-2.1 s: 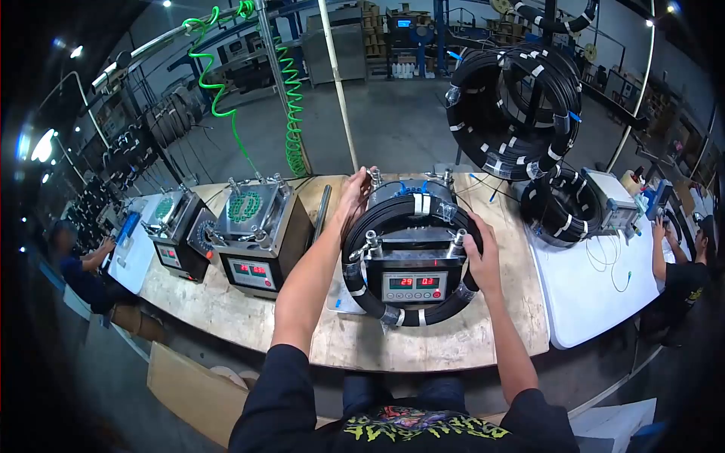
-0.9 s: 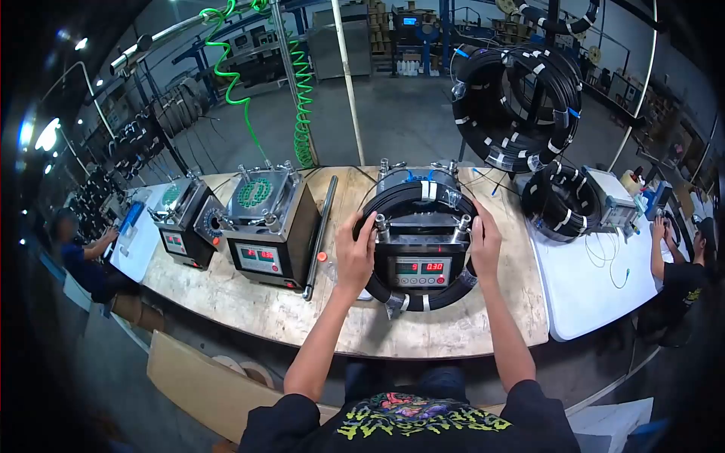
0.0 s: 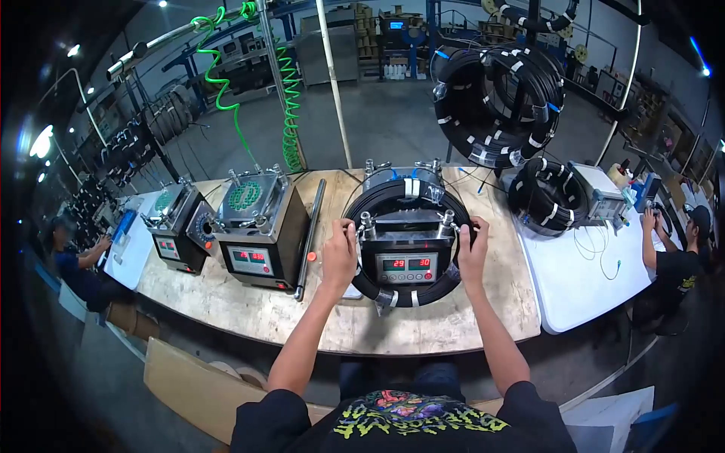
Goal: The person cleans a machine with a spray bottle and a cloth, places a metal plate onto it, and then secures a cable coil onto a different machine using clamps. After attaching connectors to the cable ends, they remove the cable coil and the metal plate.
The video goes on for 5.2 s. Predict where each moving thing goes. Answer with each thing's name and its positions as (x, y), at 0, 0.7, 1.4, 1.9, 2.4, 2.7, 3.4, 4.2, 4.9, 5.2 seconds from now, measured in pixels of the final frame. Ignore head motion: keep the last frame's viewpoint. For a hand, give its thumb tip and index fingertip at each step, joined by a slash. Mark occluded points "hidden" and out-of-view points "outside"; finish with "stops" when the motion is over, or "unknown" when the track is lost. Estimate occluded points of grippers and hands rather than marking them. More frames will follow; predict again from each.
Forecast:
left hand: (354, 227)/(350, 225) (361, 214)/(348, 200) (363, 225)/(346, 202) (362, 226)/(341, 205) (357, 225)/(341, 205) (358, 226)/(342, 207) (393, 176)/(392, 169) (335, 216)/(338, 201) (352, 257)/(336, 205) (351, 255)/(333, 203)
right hand: (464, 227)/(472, 219) (462, 236)/(474, 224) (441, 231)/(454, 208) (419, 171)/(422, 158) (412, 179)/(415, 169) (411, 174)/(414, 167) (420, 161)/(422, 167) (488, 190)/(501, 163) (461, 235)/(471, 204) (463, 231)/(474, 198)

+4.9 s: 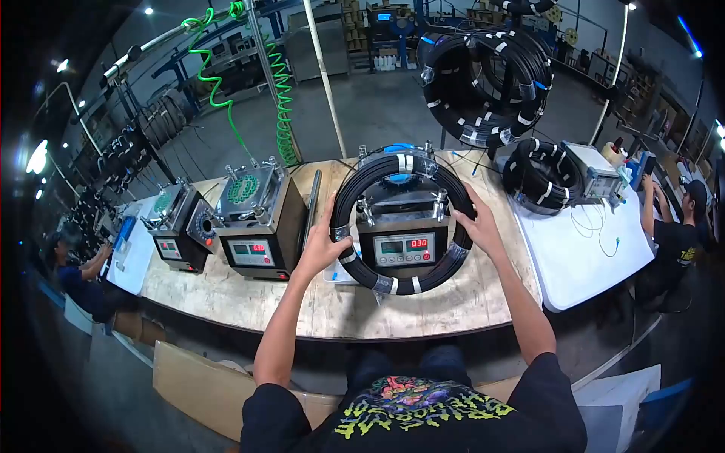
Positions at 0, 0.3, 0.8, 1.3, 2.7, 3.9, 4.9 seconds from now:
black cable coil with blue connectors: (403, 224) (403, 218) (408, 316) (410, 333) stops
square metal plate with blue ring: (400, 179) (400, 179) (400, 179) (400, 179) (386, 143) (358, 137) (358, 137)
spray gun on green coiled hose: (253, 162) (253, 162) (253, 162) (253, 162) (253, 162) (251, 160) (348, 146)
left hand: (350, 240)/(332, 189) (349, 237)/(329, 187) (357, 334)/(340, 284) (367, 337)/(355, 306) (370, 163)/(370, 151) (267, 151)/(260, 150) (324, 121)/(330, 113)
right hand: (455, 213)/(463, 182) (457, 208)/(466, 176) (463, 302)/(467, 269) (450, 316)/(451, 297) (404, 132)/(410, 120) (417, 156)/(413, 157) (352, 158)/(345, 153)

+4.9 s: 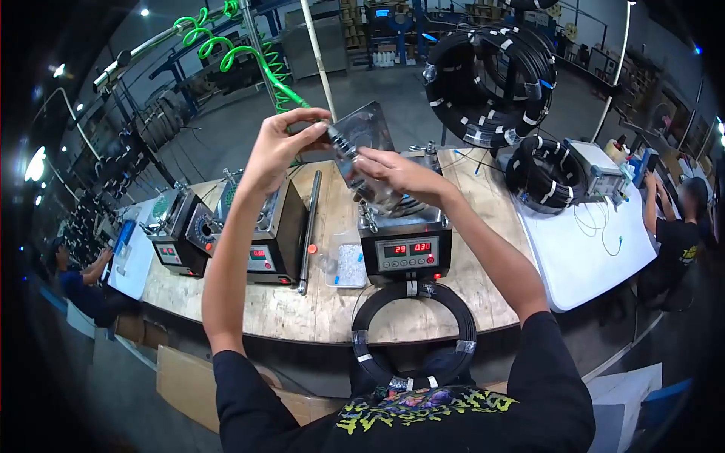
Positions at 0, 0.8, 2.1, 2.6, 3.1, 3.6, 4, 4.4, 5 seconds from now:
spray gun on green coiled hose: (349, 153) (390, 128) (417, 128) (421, 135) (417, 134) (417, 133) (423, 123) (390, 145) (294, 170)
blue polishing disc: (396, 179) (396, 179) (401, 178) (405, 177) (392, 148) (368, 151) (399, 180) stops
left hand: (322, 125)/(329, 116) (352, 164)/(345, 150) (396, 177)/(392, 162) (403, 197)/(397, 183) (391, 171)/(397, 156) (370, 161)/(370, 149) (399, 202)/(404, 187) (373, 155)/(381, 147) (272, 126)/(277, 112)
right hand: (354, 164)/(346, 158) (383, 141)/(382, 140) (414, 143)/(412, 141) (420, 153)/(416, 151) (408, 144)/(407, 146) (407, 141)/(402, 140) (412, 131)/(409, 129) (392, 150)/(387, 157) (403, 179)/(395, 162)

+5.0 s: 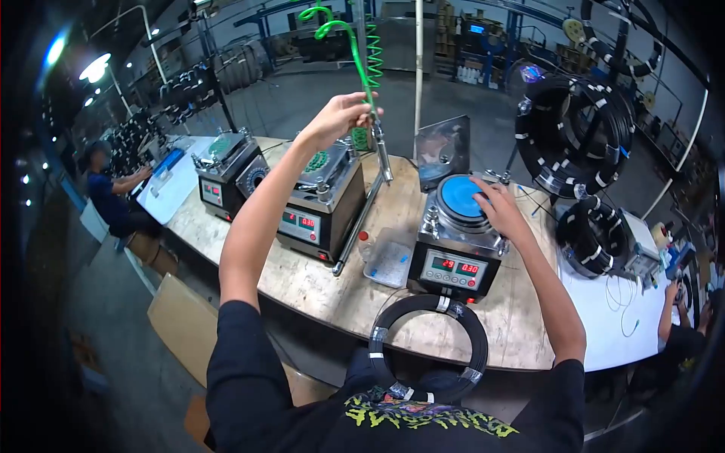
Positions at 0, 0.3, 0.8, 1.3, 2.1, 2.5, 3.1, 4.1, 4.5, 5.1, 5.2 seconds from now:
spray gun on green coiled hose: (383, 156) (365, 142) (328, 135) stops
clear bottle with orange cap: (366, 247) (366, 247) (366, 247) (366, 247) (437, 169) (499, 186) (497, 182) (479, 181) (479, 173) (369, 209) (364, 225)
left hand: (372, 107)/(377, 94) (362, 92)/(361, 92) (326, 104)/(327, 105) (367, 204)/(374, 187) (437, 164)/(435, 128) (489, 185)/(486, 144) (429, 185)/(425, 153) (425, 183)/(418, 159) (469, 182)/(451, 153) (377, 211)/(357, 194) (372, 227)/(352, 207)
right hand: (477, 199)/(473, 180) (482, 194)/(478, 178) (484, 193)/(479, 181) (484, 195)/(479, 182) (474, 196)/(480, 178) (484, 199)/(496, 178) (491, 190)/(489, 187) (468, 197)/(466, 190) (471, 188)/(483, 168) (489, 183)/(489, 170) (492, 183)/(491, 170)

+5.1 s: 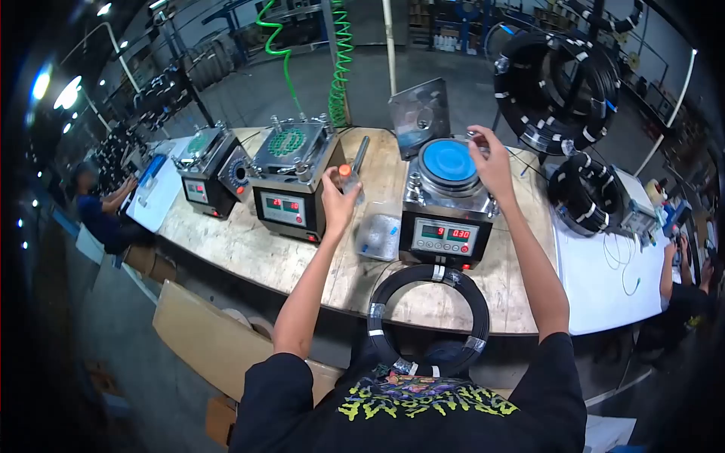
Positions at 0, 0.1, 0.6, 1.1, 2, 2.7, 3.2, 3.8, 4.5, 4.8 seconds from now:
square metal plate with blue ring: (420, 116) (420, 116) (420, 116) (427, 115) (457, 141) (456, 159) stops
clear bottle with orange cap: (349, 183) (347, 200) (357, 229) stops
left hand: (359, 185)/(337, 170) (356, 202)/(334, 184) (380, 189)/(361, 161) (420, 134)/(415, 129) (426, 139)/(417, 108) (428, 159)/(394, 126) (418, 189)/(402, 146) (437, 136)/(438, 117) (387, 196)/(388, 192) (384, 295)/(379, 292)
right hand: (471, 144)/(470, 130) (474, 144)/(471, 131) (477, 143)/(474, 134) (475, 140)/(470, 131) (482, 159)/(492, 132) (482, 174)/(490, 152) (498, 201)/(494, 172) (481, 144)/(480, 127) (511, 195)/(510, 188) (466, 290)/(476, 290)

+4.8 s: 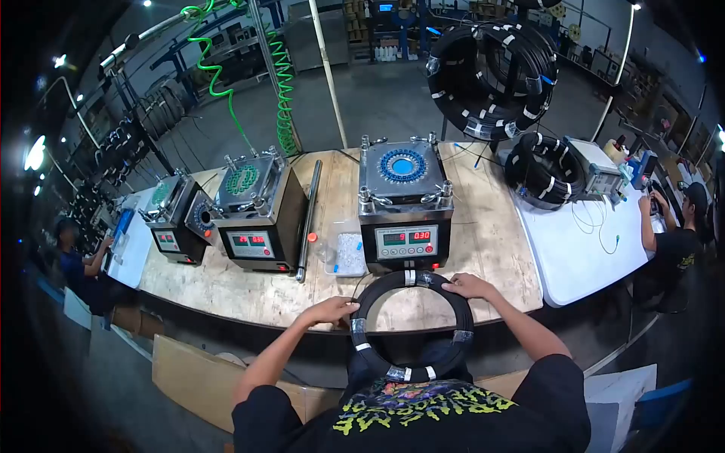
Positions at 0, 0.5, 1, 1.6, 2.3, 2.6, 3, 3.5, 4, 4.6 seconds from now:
black cable coil with blue connectors: (411, 325) (412, 331) (413, 343) (412, 342) (396, 338) (392, 338) (395, 333) (401, 328) (402, 325) (406, 324)
left hand: (361, 308)/(357, 306) (365, 297)/(361, 299) (375, 277)/(377, 284) (374, 258)/(378, 251) (352, 252)/(359, 240) (345, 251)/(347, 249) (344, 254)/(344, 254) (348, 247)/(349, 248) (351, 240)/(356, 240) (393, 248)/(394, 242)
right hand: (441, 288)/(452, 286) (438, 286)/(449, 279) (433, 281)/(434, 280) (417, 256)/(416, 257) (399, 272)/(390, 271) (401, 270)/(394, 270) (406, 267)/(398, 267) (406, 265)/(399, 265) (405, 264)/(398, 264) (402, 265)/(400, 270)

